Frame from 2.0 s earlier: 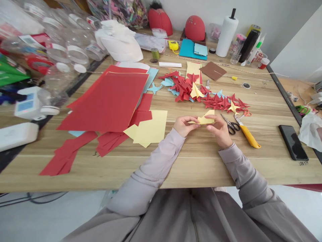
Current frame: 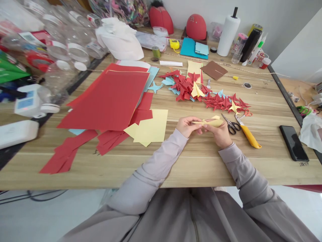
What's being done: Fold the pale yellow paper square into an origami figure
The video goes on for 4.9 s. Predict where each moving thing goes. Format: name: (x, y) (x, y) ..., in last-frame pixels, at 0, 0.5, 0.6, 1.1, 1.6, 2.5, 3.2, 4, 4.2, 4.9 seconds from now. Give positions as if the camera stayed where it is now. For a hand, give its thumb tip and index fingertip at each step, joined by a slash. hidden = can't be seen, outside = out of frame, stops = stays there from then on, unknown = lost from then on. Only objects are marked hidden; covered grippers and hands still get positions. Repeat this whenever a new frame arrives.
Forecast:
left hand: (206, 125)/(202, 123) (203, 127)/(200, 125) (203, 127)/(200, 125) (205, 125)/(202, 122) (201, 124)/(201, 122) (200, 122)/(203, 119) (201, 123)/(203, 120) (202, 122)/(203, 120) (204, 123)/(204, 120) (205, 126)/(204, 123)

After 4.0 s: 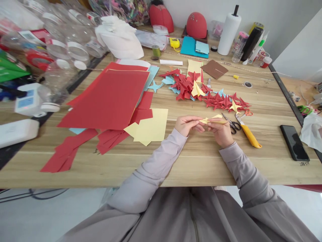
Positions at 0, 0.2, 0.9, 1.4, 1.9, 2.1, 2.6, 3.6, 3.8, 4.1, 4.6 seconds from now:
pale yellow folded origami paper: (212, 120) (212, 121) (211, 123) (211, 122) (211, 121) (211, 121) (209, 121) (208, 122) (208, 122) (205, 118) (208, 123)
left hand: (202, 121)/(203, 120) (204, 122)/(205, 119) (205, 125)/(204, 122) (204, 124)/(202, 122) (204, 126)/(203, 123) (204, 126)/(203, 122) (203, 124)/(204, 119) (205, 127)/(200, 128) (204, 127)/(199, 128) (202, 123)/(197, 124) (204, 127)/(200, 128)
right hand: (207, 124)/(209, 121) (207, 123)/(209, 121) (205, 125)/(207, 123) (204, 125)/(205, 122) (205, 126)/(206, 125) (205, 126)/(207, 123) (205, 126)/(206, 123) (204, 128)/(204, 125) (203, 128)/(204, 126) (212, 120)/(208, 117) (202, 129)/(208, 111)

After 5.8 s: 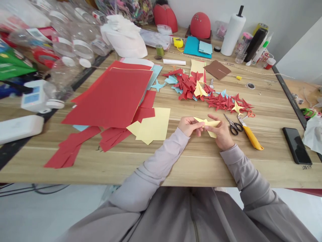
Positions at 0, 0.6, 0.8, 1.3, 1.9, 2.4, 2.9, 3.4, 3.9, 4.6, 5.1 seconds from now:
pale yellow folded origami paper: (209, 126) (207, 131) (208, 132) stops
right hand: (205, 126)/(208, 115) (202, 132)/(208, 132) (203, 132)/(207, 131) (205, 132)/(208, 133) stops

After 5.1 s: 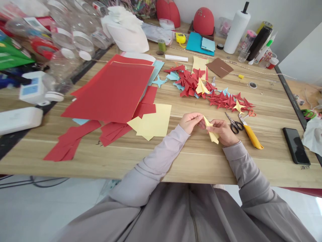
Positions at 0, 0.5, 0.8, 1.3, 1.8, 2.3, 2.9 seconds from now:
left hand: (207, 116)/(206, 122) (209, 118)/(205, 124) (213, 125)/(207, 128) (212, 125)/(207, 128) (212, 125)/(206, 128) (208, 116)/(205, 126) (205, 111)/(200, 123)

